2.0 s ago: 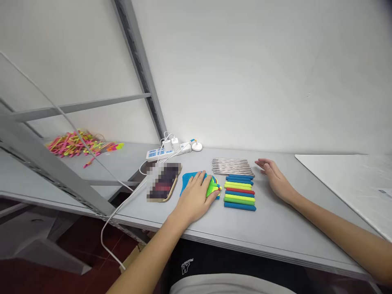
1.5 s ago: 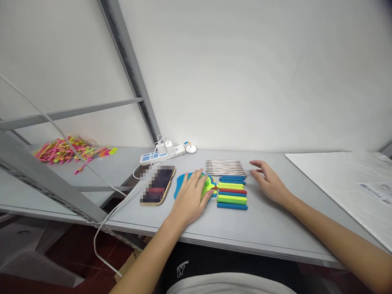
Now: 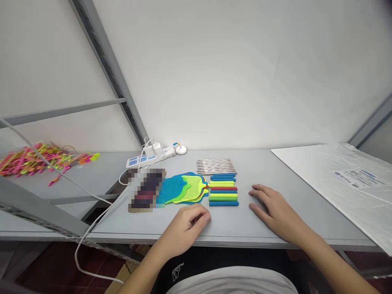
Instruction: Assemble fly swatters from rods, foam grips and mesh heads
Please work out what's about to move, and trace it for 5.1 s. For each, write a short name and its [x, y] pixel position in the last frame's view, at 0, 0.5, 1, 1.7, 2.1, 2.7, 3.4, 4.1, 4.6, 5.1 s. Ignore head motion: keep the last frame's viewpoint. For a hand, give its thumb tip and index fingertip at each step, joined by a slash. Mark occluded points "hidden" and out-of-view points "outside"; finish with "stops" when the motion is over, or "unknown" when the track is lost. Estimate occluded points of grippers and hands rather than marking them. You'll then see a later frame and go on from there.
blue foam grip: [224, 203] [224, 203] [226, 207] [217, 208] [242, 197] [227, 219] [208, 217] [218, 221] hidden hidden
telescopic metal rod: hidden hidden [215, 160] [266, 173] [312, 173] [258, 196] [244, 192] [248, 197] [134, 194] [128, 196]
blue mesh swatter head: [172, 189] [172, 189] [172, 189] [172, 189] [172, 189] [172, 189] [172, 189] [172, 189] [167, 192] [173, 197]
left hand: [209, 214]/[211, 225] [214, 208]/[218, 204] [216, 211]/[217, 212] [215, 202]/[213, 202] [258, 194]/[254, 200] [242, 215]/[245, 213] [171, 194]/[199, 194] [186, 201]/[212, 197] [137, 211]/[148, 208] [132, 212]/[145, 210]
right hand: [253, 205]/[249, 194] [223, 160]/[223, 163] [210, 161]/[209, 158] [264, 172]/[262, 171] [309, 173]/[310, 172] [250, 200]/[251, 199] [250, 170]/[239, 191] [239, 180]/[233, 205] [161, 198]/[163, 184] [178, 204]/[172, 200]

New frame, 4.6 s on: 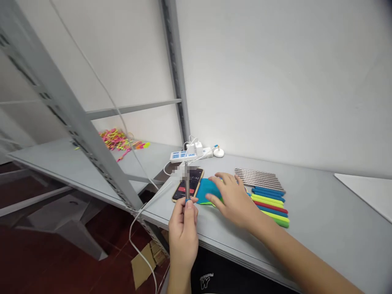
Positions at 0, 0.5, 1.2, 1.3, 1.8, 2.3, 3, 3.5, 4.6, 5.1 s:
blue foam grip: hidden hidden [278, 243] [275, 238] [276, 239] [277, 240] [271, 253] hidden [281, 229] [288, 243]
telescopic metal rod: [187, 185] [182, 185] [313, 237] [310, 234] [309, 235] [311, 236] [310, 249] [323, 247] [333, 240] [335, 240]
blue mesh swatter head: [208, 190] [211, 196] outside [387, 228] [375, 227] [391, 232] [389, 234] outside outside outside
left hand: [190, 202]/[196, 201] [185, 201]/[194, 203] [294, 246]/[298, 243] [295, 247]/[297, 245] [292, 245]/[292, 238] [293, 245]/[296, 241] [295, 255]/[294, 251] [308, 259]/[300, 244] [257, 219]/[269, 218] [268, 242]/[273, 256]
right hand: [209, 196]/[209, 181] [219, 206]/[213, 199] outside outside outside outside [367, 241]/[377, 274] [370, 243]/[376, 273] [351, 236]/[337, 238] [351, 230]/[336, 235]

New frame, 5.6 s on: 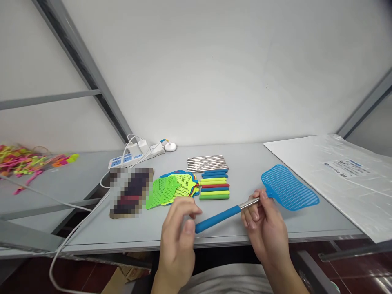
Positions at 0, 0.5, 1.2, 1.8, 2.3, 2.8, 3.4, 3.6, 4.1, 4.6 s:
blue foam grip: [217, 219] [216, 217] [227, 218] [220, 221] [224, 225] [227, 223] [176, 224] [175, 238] [127, 220] [99, 240]
telescopic metal rod: [250, 203] [255, 209] [253, 207] [255, 205] [264, 212] [243, 213] [217, 214] [216, 219] [217, 205] [196, 223]
blue mesh swatter head: [288, 187] [311, 194] [304, 185] [311, 187] [329, 196] [319, 189] [274, 201] [268, 199] [320, 189] [306, 206]
left hand: [194, 219]/[203, 223] [177, 181]/[206, 188] [229, 200]/[229, 202] [177, 179]/[206, 180] [155, 188]/[198, 175] [212, 191]/[220, 196] [206, 206]/[216, 215] [219, 209]/[225, 219] [171, 200]/[171, 221] [236, 203]/[233, 228]
right hand: [261, 191]/[254, 197] [261, 199]/[253, 211] [251, 198]/[235, 195] [267, 178]/[271, 208] [281, 184]/[280, 217] [274, 182]/[271, 215] [229, 190]/[204, 199] [228, 193]/[204, 209] [287, 174]/[274, 180] [241, 196]/[218, 198]

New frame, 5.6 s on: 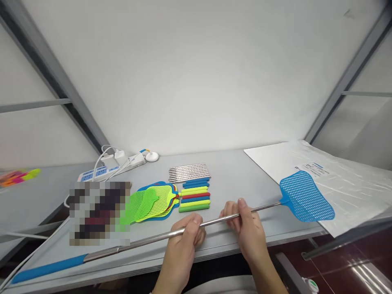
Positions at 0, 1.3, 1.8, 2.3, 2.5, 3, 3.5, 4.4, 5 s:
blue foam grip: [49, 268] [35, 255] [86, 243] [99, 246] [89, 252] [130, 236] [139, 238] [155, 242] [133, 237]
telescopic metal rod: [187, 230] [215, 216] [258, 214] [255, 207] [252, 208] [262, 204] [264, 205] [267, 212] [235, 219]
blue mesh swatter head: [306, 197] [343, 187] hidden hidden hidden hidden hidden hidden [316, 204]
left hand: [196, 212]/[189, 240] [179, 212]/[170, 240] [178, 209]/[178, 239] [148, 215]/[146, 249] [144, 217]/[140, 252] [123, 221]/[121, 252] [133, 219]/[138, 247] [143, 228]/[159, 251] [123, 221]/[134, 247]
right hand: [242, 198]/[242, 228] [261, 189]/[266, 215] [235, 200]/[237, 226] [256, 191]/[263, 216] [260, 189]/[266, 214] [269, 187]/[276, 208] [249, 195]/[251, 221] [228, 206]/[234, 229] [229, 207]/[236, 227]

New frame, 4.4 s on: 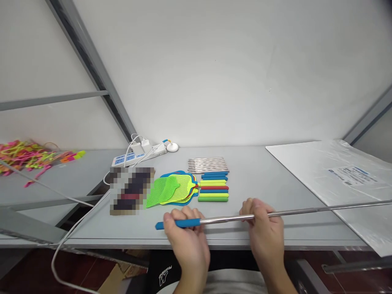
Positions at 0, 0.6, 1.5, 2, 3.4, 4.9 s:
blue foam grip: [179, 223] [160, 215] [177, 222] [163, 213] hidden [277, 192]
telescopic metal rod: [297, 212] [259, 215] [268, 225] [231, 194] [266, 172] [265, 173]
blue mesh swatter head: hidden [368, 211] [363, 221] [309, 172] [251, 156] [252, 158]
green foam grip: [213, 199] [213, 199] [213, 199] [213, 199] [214, 200] [216, 212]
left hand: [169, 209]/[182, 232] [152, 200]/[162, 224] [166, 206]/[181, 228] [160, 199]/[167, 212] [213, 206]/[215, 203] [218, 214]/[215, 204]
right hand: [250, 200]/[256, 224] [251, 201]/[257, 223] [247, 210]/[248, 228] [298, 176]/[284, 166] [258, 169]/[258, 166] [304, 192]/[311, 190]

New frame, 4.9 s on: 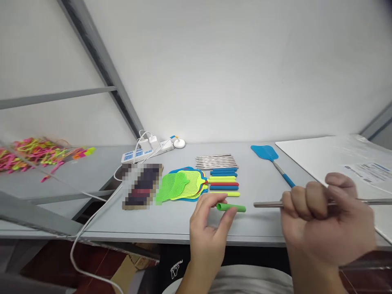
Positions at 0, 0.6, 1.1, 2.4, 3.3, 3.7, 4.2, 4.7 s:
green foam grip: [231, 207] [234, 220] [233, 220] hidden hidden hidden [245, 211] [242, 213]
telescopic metal rod: [325, 203] [338, 212] [260, 195] [245, 182] [251, 188] [250, 188] [244, 197] [239, 200]
green mesh swatter head: [172, 186] [172, 186] [172, 186] [172, 186] [172, 186] [172, 186] [169, 187] [186, 186]
left hand: [232, 209]/[229, 200] [240, 220]/[252, 208] [243, 213]/[251, 211] [250, 187]/[264, 190] [254, 191]/[264, 199] [252, 191]/[267, 196] [184, 199]/[180, 179] [184, 208]/[197, 200]
right hand: [331, 187]/[342, 185] [332, 191]/[342, 194] [245, 187]/[234, 191] [235, 187]/[219, 192] [240, 190]/[224, 195] [235, 198]/[225, 195] [233, 201]/[230, 206] [229, 206]/[226, 207]

